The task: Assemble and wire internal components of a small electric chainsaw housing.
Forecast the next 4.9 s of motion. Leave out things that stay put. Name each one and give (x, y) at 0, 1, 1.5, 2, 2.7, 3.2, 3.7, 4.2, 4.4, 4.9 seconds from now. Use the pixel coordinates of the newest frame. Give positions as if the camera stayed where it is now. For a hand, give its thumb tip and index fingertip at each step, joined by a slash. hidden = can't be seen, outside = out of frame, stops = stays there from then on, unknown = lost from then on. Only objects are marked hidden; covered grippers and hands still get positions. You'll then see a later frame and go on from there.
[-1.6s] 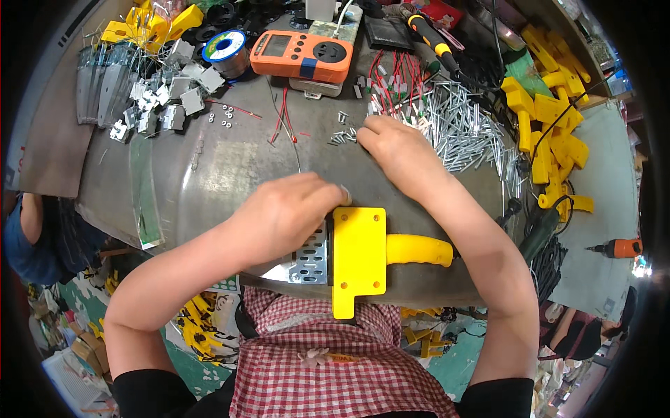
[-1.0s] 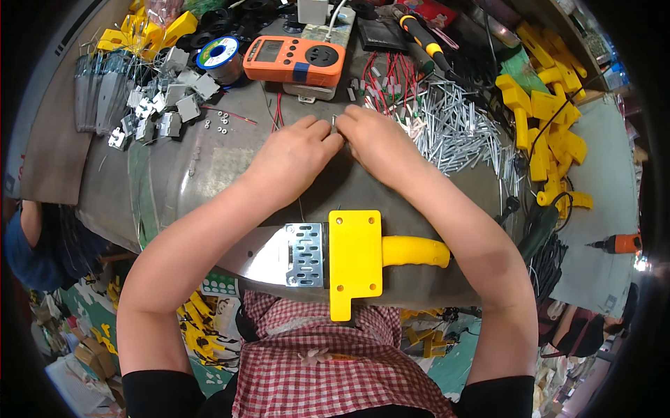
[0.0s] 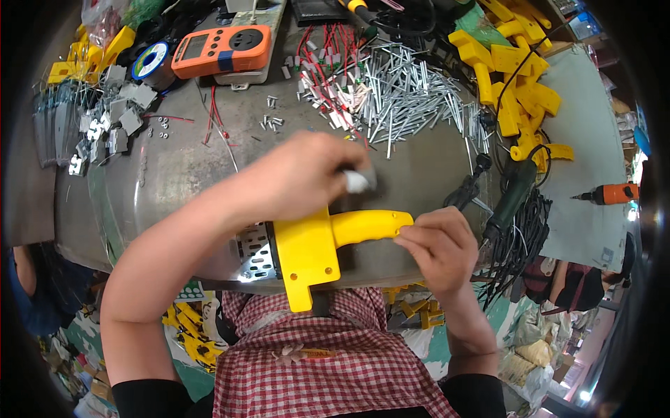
yellow tool with metal blade and power cord: (306, 247) (341, 244) (342, 249) (342, 249) (324, 248) (322, 252) (317, 249) (308, 234) (303, 234) (312, 234)
dark green electric screwdriver: (512, 199) (512, 199) (512, 199) (512, 199) (512, 199) (512, 199) (506, 191) (536, 239) (528, 275) (504, 295)
long silver screw: hidden hidden (433, 154) (398, 257) (350, 266) hidden hidden hidden hidden hidden
long silver screw: hidden hidden (438, 159) (406, 175) (373, 189) hidden hidden hidden hidden hidden
left hand: (353, 184)/(357, 175) (360, 228)/(385, 193) (403, 173)/(424, 131) (371, 186)/(377, 157) (320, 193)/(360, 167) (341, 204)/(359, 195) (346, 248)/(366, 207) (369, 252)/(382, 212) (366, 258)/(383, 219) (364, 252)/(378, 222)
right hand: (399, 239)/(407, 231) (472, 146)/(471, 144) (443, 152)/(443, 143) (407, 259)/(410, 252) (366, 280)/(373, 272) (360, 285)/(359, 260) (498, 195)/(525, 189) (535, 250)/(543, 196) (523, 294)/(548, 201) (447, 315)/(505, 237)

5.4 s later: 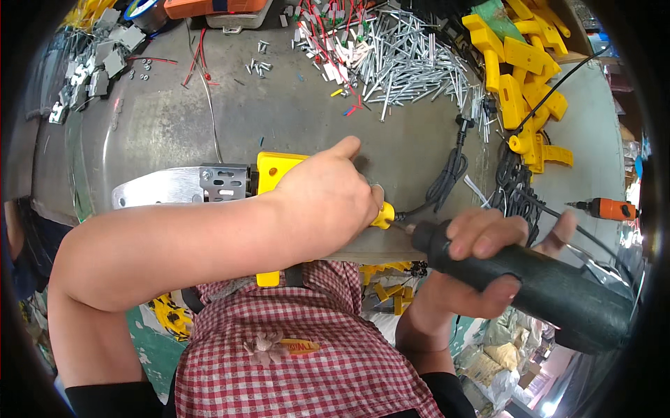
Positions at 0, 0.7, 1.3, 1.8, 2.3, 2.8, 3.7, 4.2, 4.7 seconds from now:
yellow tool with metal blade and power cord: (285, 193) (280, 199) (281, 194) (312, 199) (332, 212) (339, 191) (344, 197) (345, 224) (344, 217)
dark green electric screwdriver: (523, 280) (511, 237) (500, 223) (500, 341) (422, 358) (404, 415) (258, 390) (217, 297) (590, 190)
left hand: (343, 223)/(353, 197) (342, 223)/(363, 197) (342, 219)/(362, 193) (374, 207)/(387, 173) (338, 209)/(340, 151) (320, 201)/(324, 136) (321, 210)/(329, 148) (318, 219)/(329, 169) (327, 211)/(326, 165)
right hand: (508, 307)/(556, 200) (514, 300)/(484, 232) (455, 297)/(514, 183) (458, 388)/(528, 286) (364, 364)/(453, 304) (320, 377)/(433, 299) (270, 363)/(278, 306) (256, 308)/(270, 43) (476, 207)/(483, 40)

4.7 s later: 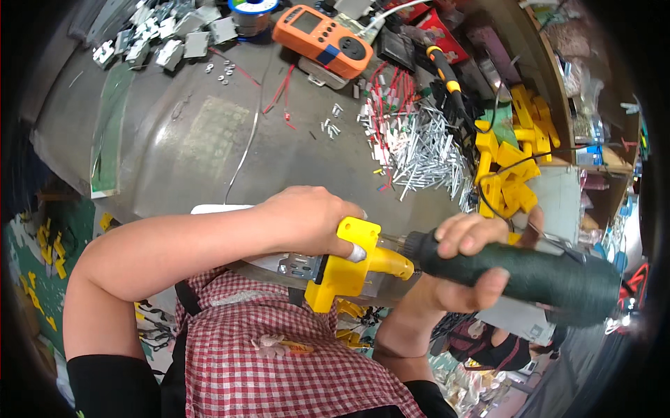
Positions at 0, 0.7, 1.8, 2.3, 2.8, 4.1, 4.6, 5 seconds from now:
yellow tool with metal blade and power cord: (345, 261) (345, 260) (364, 264) stops
dark green electric screwdriver: (513, 272) (479, 291) (447, 278) (435, 274) (433, 272) hidden (432, 270) (432, 270)
left hand: (352, 257)/(351, 221) (349, 255)/(350, 217) (330, 264)/(359, 222) (328, 266)/(365, 226) (191, 72)/(194, 53) (216, 107)/(241, 89) (225, 139)/(241, 130) (298, 230)/(306, 227)
right hand: (473, 273)/(493, 198) (433, 264)/(466, 191) (480, 282)/(476, 261) (468, 276)/(462, 257) (467, 273)/(460, 254) unknown

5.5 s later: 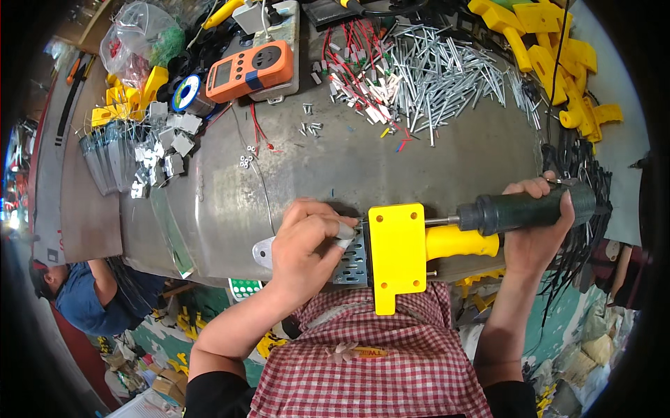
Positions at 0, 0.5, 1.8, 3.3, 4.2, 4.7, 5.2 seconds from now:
yellow tool with metal blade and power cord: (397, 249) (375, 249) (375, 238) (377, 243) (378, 244) (378, 242) (363, 235)
dark green electric screwdriver: (523, 209) (525, 201) (526, 250) (514, 259) (517, 255) (521, 247) (579, 182)
left hand: (337, 240)/(336, 231) (337, 240)/(331, 230) (326, 232)/(329, 213) (331, 278)/(326, 281) (341, 276)/(339, 269) (335, 273)/(332, 264) (336, 275)/(332, 194)
right hand: (567, 196)/(551, 174) (558, 182)/(540, 164) (573, 245)/(559, 205) (563, 255)/(552, 216) (559, 255)/(551, 226) (576, 237)/(560, 212) (542, 169)/(538, 150)

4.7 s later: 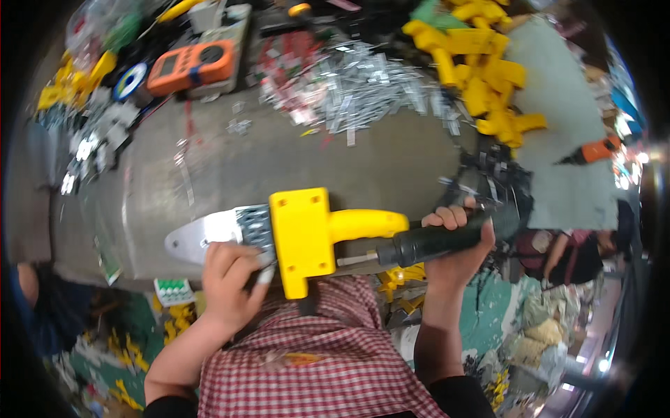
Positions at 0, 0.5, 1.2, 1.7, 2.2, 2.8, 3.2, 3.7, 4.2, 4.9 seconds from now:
yellow tool with metal blade and power cord: (304, 234) (293, 220) (134, 204) (128, 198) (127, 198) (118, 193) (121, 193) stops
dark green electric screwdriver: (445, 238) (501, 179) stops
black dial knob: hidden hidden hidden hidden hidden (277, 207) (277, 207) (288, 196) (225, 183) (172, 168)
left hand: (262, 271)/(259, 261) (263, 270)/(259, 188) (136, 241)/(107, 199) (134, 234)/(100, 197) (144, 232)/(105, 191) (126, 212)/(97, 181) (117, 212)/(91, 183) (121, 211)/(92, 183) (136, 212)/(96, 178) (156, 215)/(105, 175)
right hand: (501, 222)/(481, 201) (462, 170)/(459, 153) (221, 31)/(226, 27) (218, 45)/(226, 38) (170, 50)/(167, 44) (229, 141)/(212, 124) (301, 177)/(299, 160) (301, 213)/(291, 191) (231, 202)/(219, 171) (169, 182)/(167, 156)

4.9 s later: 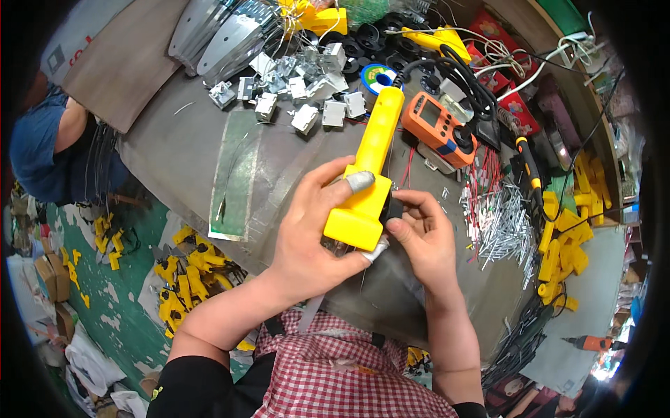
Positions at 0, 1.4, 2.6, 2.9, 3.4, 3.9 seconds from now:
yellow tool with metal blade and power cord: (361, 204) (342, 195) (279, 236) (168, 277) (165, 302) hidden
black dial knob: (393, 209) (329, 184) hidden hidden hidden hidden
left hand: (371, 245)/(361, 175) (325, 191)/(320, 176) (306, 161)/(285, 91) (123, 239)/(121, 219) (152, 279)/(151, 271) (206, 300)/(201, 289)
right hand: (389, 222)/(394, 194) (456, 118)/(466, 107) (460, 181)/(472, 163) (543, 213)/(548, 205) (546, 226)/(551, 224) (545, 250)/(552, 245)

